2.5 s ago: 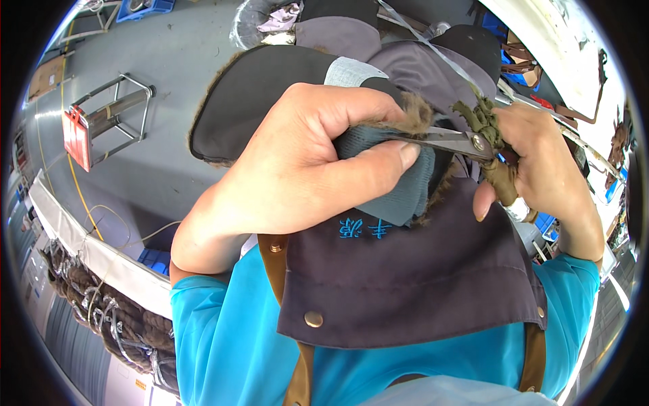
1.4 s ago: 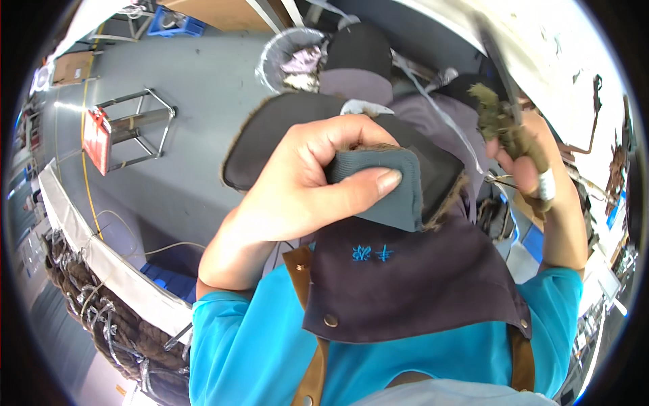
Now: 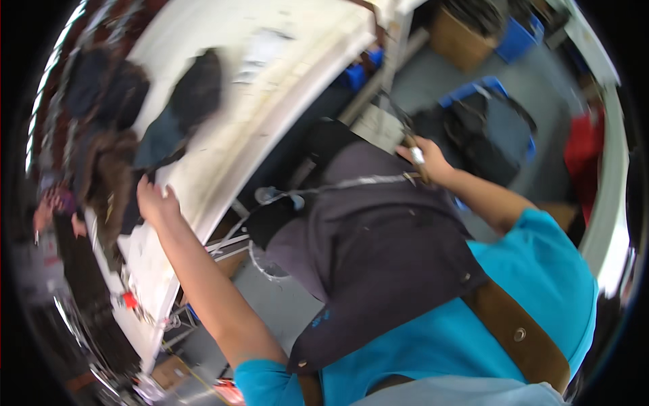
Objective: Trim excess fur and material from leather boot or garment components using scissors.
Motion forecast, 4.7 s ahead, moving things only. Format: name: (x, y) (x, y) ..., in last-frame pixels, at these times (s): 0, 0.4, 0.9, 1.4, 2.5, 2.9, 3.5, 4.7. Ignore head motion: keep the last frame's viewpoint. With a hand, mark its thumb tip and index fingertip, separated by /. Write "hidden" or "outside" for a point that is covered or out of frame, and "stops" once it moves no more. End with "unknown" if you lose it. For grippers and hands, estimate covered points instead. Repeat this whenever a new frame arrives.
scissors with cloth-wrapped handles: (410, 140) (342, 201) (359, 198) (356, 187) (327, 204) (333, 174) (292, 57) (290, 163)
teal and black fur-lined piece: (182, 107) (200, 114) stops
teal and black fur-lined piece: (497, 132) (497, 132) (496, 122) (505, 121) (290, 237) (297, 230) (330, 233) (322, 253)
left hand: (141, 181)/(144, 178) (355, 213)/(346, 196) (384, 204)/(362, 181) (376, 200)/(349, 178) (342, 238)/(316, 220) (308, 218)/(293, 217) (346, 246)/(334, 228) (200, 252)/(188, 251)
right hand: (397, 151)/(406, 153) (355, 222)/(355, 208) (473, 124)/(493, 120) (506, 140)/(509, 138) (334, 227)/(330, 220) (322, 185)/(317, 174) (271, 74)/(283, 65) (295, 190)/(295, 175)

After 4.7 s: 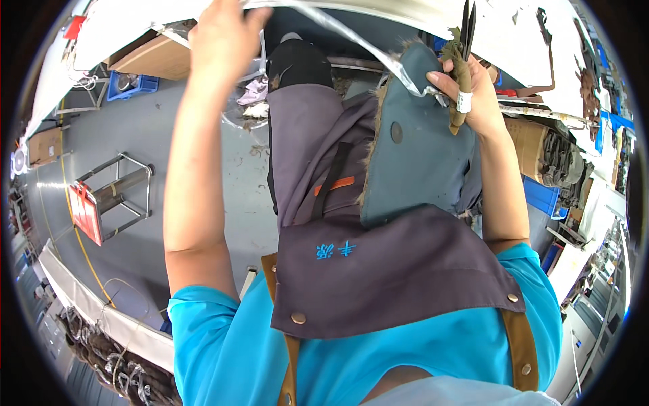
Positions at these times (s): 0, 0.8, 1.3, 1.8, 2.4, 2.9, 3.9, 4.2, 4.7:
scissors with cloth-wrapped handles: (461, 63) (572, 60) outside (303, 92) (389, 24) (373, 129) (366, 145) (364, 134) (362, 134)
teal and black fur-lined piece: (418, 152) (455, 168) (341, 96) (273, 170) (296, 160) (288, 170) stops
left hand: outside (437, 189)/(437, 188) (299, 71)/(303, 54) (252, 161)/(229, 138) (271, 158)/(272, 147) (269, 172)/(274, 159) (279, 180)/(270, 156) (274, 163)/(258, 145) (274, 169)/(264, 157)

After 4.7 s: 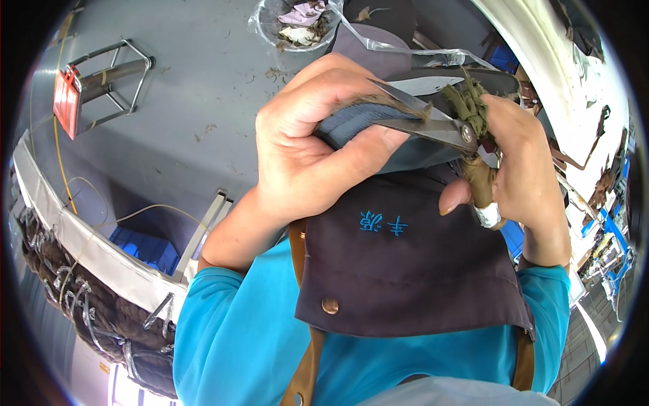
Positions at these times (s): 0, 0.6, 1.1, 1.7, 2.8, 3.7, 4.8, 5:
scissors with cloth-wrapped handles: (467, 135) (465, 137) (467, 114) (501, 140) (481, 169) (488, 175) (493, 165) (489, 162)
teal and black fur-lined piece: (406, 144) (405, 146) (412, 109) (473, 130) (451, 148) (448, 156) (449, 170) (451, 172)
left hand: (389, 130)/(384, 109) (396, 128)/(395, 104) (396, 87)/(378, 57) (473, 98)/(477, 84) (457, 123)/(461, 105) (453, 136)/(455, 124) (459, 148)/(459, 134) (455, 149)/(455, 133)
right hand: (453, 197)/(466, 105) (461, 166)/(480, 142) (446, 154)/(456, 114) (466, 197)/(493, 151) (447, 214)/(464, 174) (453, 238)/(464, 171) (466, 210)/(489, 167) (474, 189)/(496, 170)

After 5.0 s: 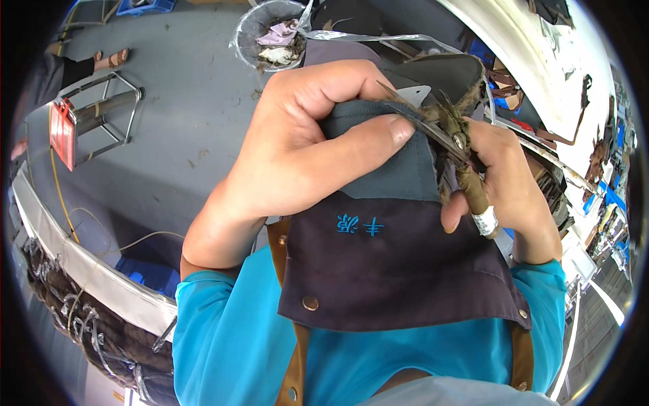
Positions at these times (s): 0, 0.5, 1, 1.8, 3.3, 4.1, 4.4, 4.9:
scissors with cloth-wrapped handles: (458, 147) (461, 145) (461, 151) (463, 151) (473, 149) (457, 114) (453, 49) (446, 53)
teal and black fur-lined piece: (401, 157) (397, 156) (398, 149) (408, 171) (389, 173) (380, 159) (382, 141) (368, 142)
left hand: (399, 134)/(400, 120) (402, 127)/(396, 122) (401, 142)/(398, 129) (397, 153)/(403, 132) (386, 158)/(387, 143) (377, 144)/(372, 131) (386, 132)/(378, 98) (354, 101)/(358, 89)
right hand: (447, 177)/(468, 154) (457, 176)/(471, 163) (458, 181)/(460, 161) (469, 170)/(480, 145) (489, 176)/(484, 137) (460, 156)/(462, 123) (427, 142)/(406, 48) (404, 134)/(387, 83)

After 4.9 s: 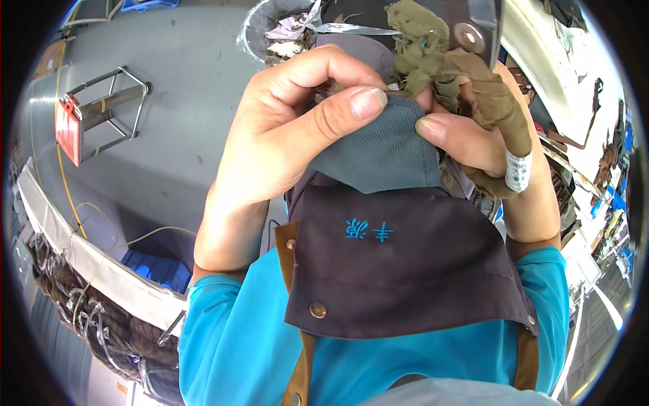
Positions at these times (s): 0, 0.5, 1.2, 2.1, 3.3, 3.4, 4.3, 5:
scissors with cloth-wrapped handles: (469, 56) (502, 68) (495, 148) (491, 150) (496, 161) (499, 160) (534, 106) (589, 120)
teal and black fur-lined piece: (385, 147) (404, 157) (422, 160) (420, 168) (419, 180) (420, 181) (431, 157) (454, 95)
left hand: (372, 104)/(376, 90) (416, 131)/(410, 103) (417, 141)/(424, 115) (420, 152)/(424, 128) (412, 168)/(415, 145) (412, 171)/(416, 148) (430, 156)/(433, 119) (332, 76)/(303, 38)
right hand: (423, 141)/(405, 84) (445, 145)/(431, 77) (485, 209)/(497, 142) (501, 174)/(513, 157) (506, 192)/(508, 150) (506, 192)/(509, 146) (515, 207)/(493, 138) (540, 149)/(536, 82)

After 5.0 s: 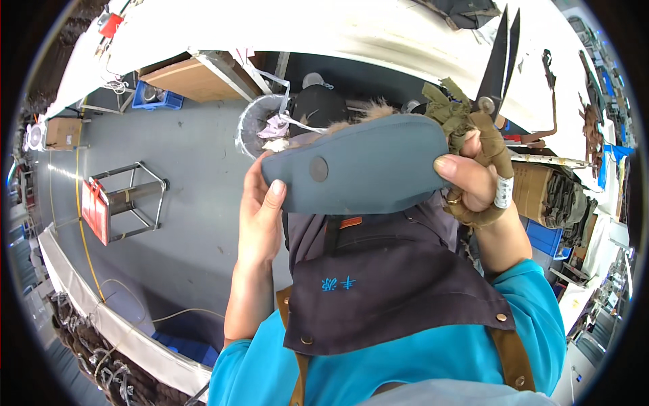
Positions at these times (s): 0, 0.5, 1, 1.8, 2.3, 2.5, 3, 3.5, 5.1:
scissors with cloth-wrapped handles: (485, 112) (547, 143) (508, 154) (466, 201) (457, 219) (450, 222) (449, 227) (447, 220) (459, 213)
teal and black fur-lined piece: (360, 164) (387, 166) (427, 232) (388, 234) (398, 242) (399, 244) (397, 247) (396, 247) (407, 242)
left hand: (281, 179)/(265, 152) (314, 183)/(279, 126) (408, 220)/(404, 201) (377, 229)/(378, 215) (380, 237)/(381, 219) (378, 240)/(379, 219) (380, 238)/(381, 221) (383, 238)/(386, 222) (393, 227)/(391, 214)
right hand: (438, 170)/(427, 115) (523, 166)/(522, 126) (487, 182)/(479, 168) (458, 242)/(458, 200) (466, 270)/(463, 203) (457, 277)/(459, 208) (451, 268)/(457, 222) (448, 263)/(450, 202) (458, 258)/(463, 200)

